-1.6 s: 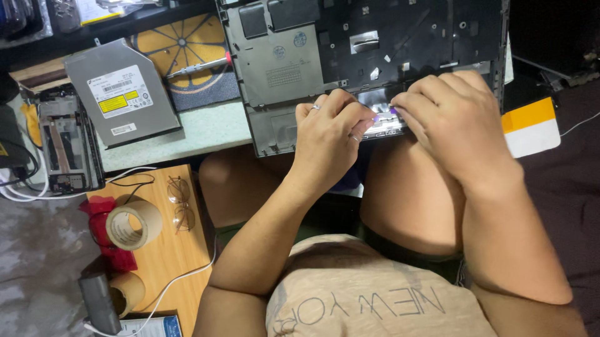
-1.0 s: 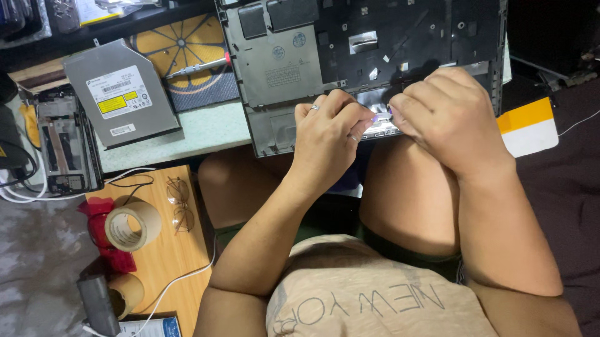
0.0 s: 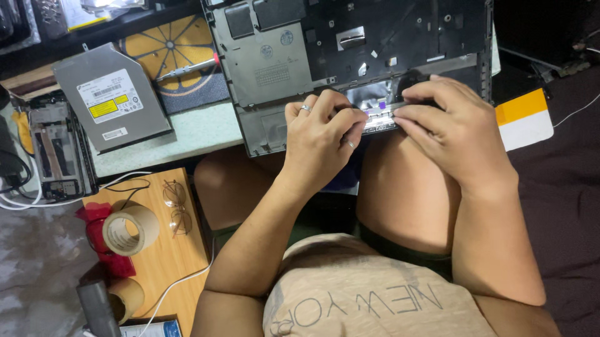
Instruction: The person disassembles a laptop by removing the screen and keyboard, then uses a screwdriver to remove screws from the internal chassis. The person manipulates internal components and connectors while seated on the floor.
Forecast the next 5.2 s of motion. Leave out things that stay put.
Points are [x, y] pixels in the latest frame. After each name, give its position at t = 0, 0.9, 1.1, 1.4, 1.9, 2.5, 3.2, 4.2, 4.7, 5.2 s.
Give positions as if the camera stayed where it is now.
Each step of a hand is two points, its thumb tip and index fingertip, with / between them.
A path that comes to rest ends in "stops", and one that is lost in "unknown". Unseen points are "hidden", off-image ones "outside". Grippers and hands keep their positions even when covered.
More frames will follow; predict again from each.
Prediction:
left hand: [361, 122]/[360, 120] [363, 128]/[360, 128] [363, 132]/[364, 124] [364, 128]/[363, 118] [358, 134]/[359, 111] [357, 133]/[360, 122] [359, 132]/[361, 126] [352, 133]/[365, 120] stops
right hand: [402, 119]/[403, 110] [398, 131]/[397, 114] [400, 121]/[401, 112] [404, 126]/[407, 107] [403, 121]/[411, 104] [406, 120]/[411, 118] [409, 128]/[394, 113] [392, 132]/[388, 108] [391, 133]/[390, 107] [396, 133]/[387, 109]

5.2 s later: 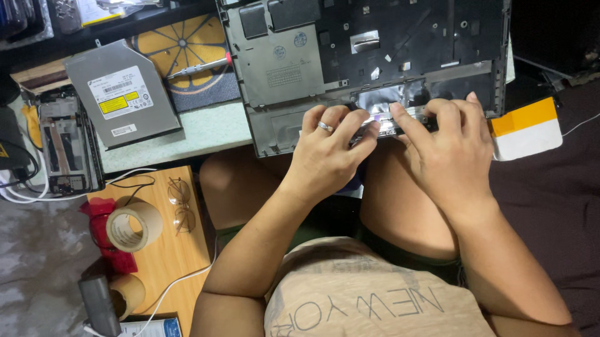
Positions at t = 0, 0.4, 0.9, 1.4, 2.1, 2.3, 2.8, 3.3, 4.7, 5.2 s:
black and gray laptop chassis: [370, 51] [370, 54] [370, 53] [368, 50] [376, 52] [371, 44] [374, 13] outside outside outside
silver touchpad bracket with purple tabs: [387, 123] [392, 122] [392, 122] [392, 122] [418, 121] [414, 109] [400, 106] [397, 73] [391, 62] [387, 66]
left hand: [362, 139]/[373, 129] [372, 146]/[369, 110] [362, 147]/[346, 104] [306, 159]/[275, 119] [269, 162]/[266, 128] [267, 155]/[262, 119] [287, 145]/[205, 72] [285, 110]/[215, 41] unknown
right hand: [403, 137]/[396, 113] [395, 142]/[433, 86] [395, 143]/[431, 95] [396, 173]/[390, 175] [409, 105]/[411, 95] [400, 104]/[401, 90] [385, 100]/[397, 72] [387, 62]/[393, 37] [376, 51]/[377, 30] [373, 57]/[374, 36]

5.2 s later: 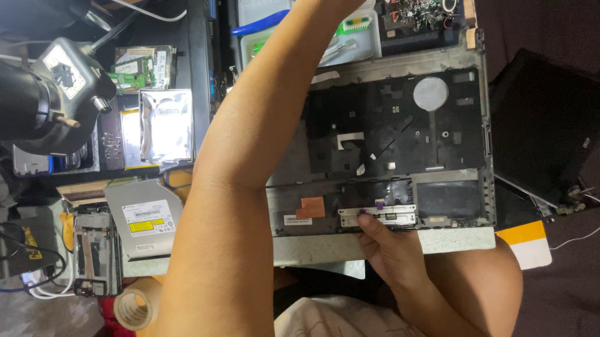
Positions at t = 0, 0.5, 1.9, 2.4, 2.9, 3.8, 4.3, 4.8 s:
black and gray laptop chassis: [361, 146] [363, 149] [371, 176] [369, 177] [371, 175] [370, 170] [368, 168] [365, 169]
red-capped precision screwdriver: [220, 214] [220, 214] [220, 214] [238, 225] [173, 276] [282, 236] [345, 213] [345, 209]
silver touchpad bracket with purple tabs: [377, 216] [381, 218] [381, 242] [382, 251] [382, 248] [382, 238] stops
right hand: [365, 217]/[366, 200] [365, 224]/[372, 200] [366, 242]/[373, 208] [369, 248]/[375, 218] [369, 244]/[375, 215] [367, 237]/[369, 211] [366, 236]/[372, 207] [365, 237]/[374, 207]

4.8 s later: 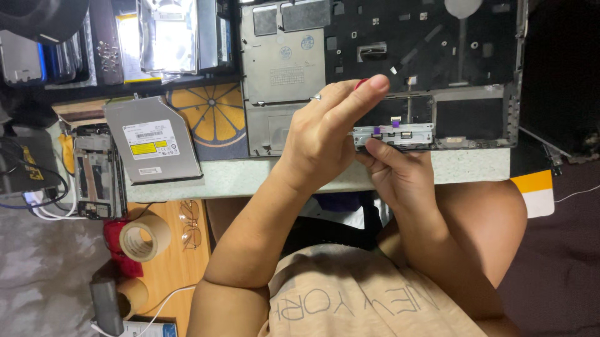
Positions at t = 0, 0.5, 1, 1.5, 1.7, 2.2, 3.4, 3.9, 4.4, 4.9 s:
black and gray laptop chassis: [381, 64] [380, 73] [379, 75] [378, 70] [379, 70] [380, 69] [384, 55] [389, 54] [366, 133] [366, 133]
red-capped precision screwdriver: [361, 87] [354, 87] [360, 76] [358, 81] [355, 79] [349, 72] [337, 100] [323, 107] [310, 113] [344, 161]
silver touchpad bracket with purple tabs: [394, 135] [391, 152] [392, 152] [391, 147] [391, 147] [390, 146] [395, 138] [401, 138] [354, 238] [354, 238]
left hand: [352, 112]/[378, 77] [356, 103]/[370, 71] [359, 101]/[372, 68] [360, 96]/[379, 59] [364, 83]/[349, 45] [376, 94]/[365, 56] [368, 95]/[347, 49] [365, 93]/[352, 55] [338, 99]/[302, 82] [363, 162]/[348, 158]
right hand: [376, 141]/[388, 109] [374, 144]/[388, 112] [373, 143]/[391, 105] [374, 141]/[389, 106] [374, 142]/[385, 108] [372, 142]/[389, 105] [375, 138]/[383, 108] [376, 137]/[384, 110] [377, 157]/[369, 163] [389, 169]/[364, 161]

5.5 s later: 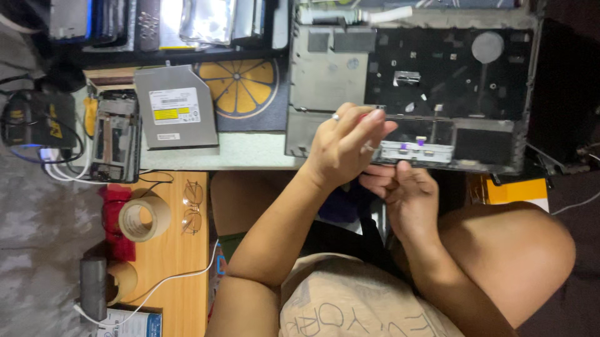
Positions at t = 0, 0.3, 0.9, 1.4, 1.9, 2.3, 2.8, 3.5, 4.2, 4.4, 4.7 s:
red-capped precision screwdriver: [369, 118] [364, 124] [358, 127] [353, 130] [387, 119] [385, 126] [356, 107] [321, 84] [330, 109] stops
left hand: [389, 125]/[380, 108] [389, 126]/[379, 109] [392, 135]/[380, 123] [375, 131]/[358, 115] [381, 131]/[387, 113] [389, 137]/[404, 116] [394, 131]/[408, 108] [336, 88]/[305, 53] [343, 116]/[312, 84] stops
right hand: [409, 160]/[382, 162] [411, 158]/[390, 169] [409, 169]/[387, 178] [399, 171]/[380, 187] [389, 136]/[391, 122] [388, 136]/[394, 131] [390, 139]/[396, 128] [405, 112]/[410, 110] [428, 1]/outside outside outside

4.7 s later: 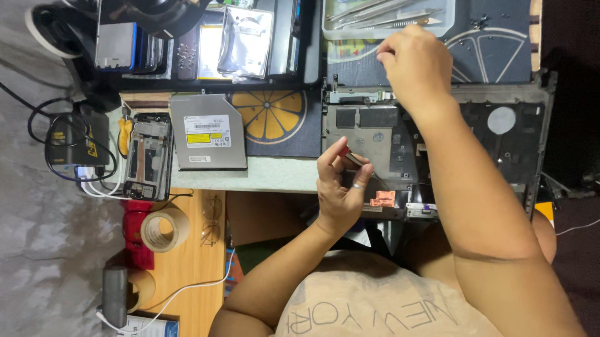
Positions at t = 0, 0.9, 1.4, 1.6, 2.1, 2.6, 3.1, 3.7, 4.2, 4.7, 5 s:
red-capped precision screwdriver: [354, 160] [405, 167] [449, 191] [468, 200] [515, 225] [520, 224] [512, 210] [519, 213] [525, 215] [517, 224] [511, 224]
left hand: [370, 168]/[344, 140] [414, 178]/[396, 152] [476, 201]/[500, 186] [469, 203]/[504, 192] [494, 230]/[540, 234] [500, 230]/[518, 239] [507, 224]/[530, 225] [504, 231]/[523, 236] [509, 222]/[544, 220] [503, 229]/[532, 236] [499, 232]/[526, 230]
right hand: [380, 56]/[382, 54] [481, 203]/[489, 192] [473, 201]/[482, 195] [475, 202]/[481, 193] [484, 214]/[481, 196] [478, 208]/[479, 197] [485, 206]/[488, 195] [482, 211]/[482, 197] [483, 201]/[487, 197] [475, 211]/[480, 197] [486, 211]/[485, 196]

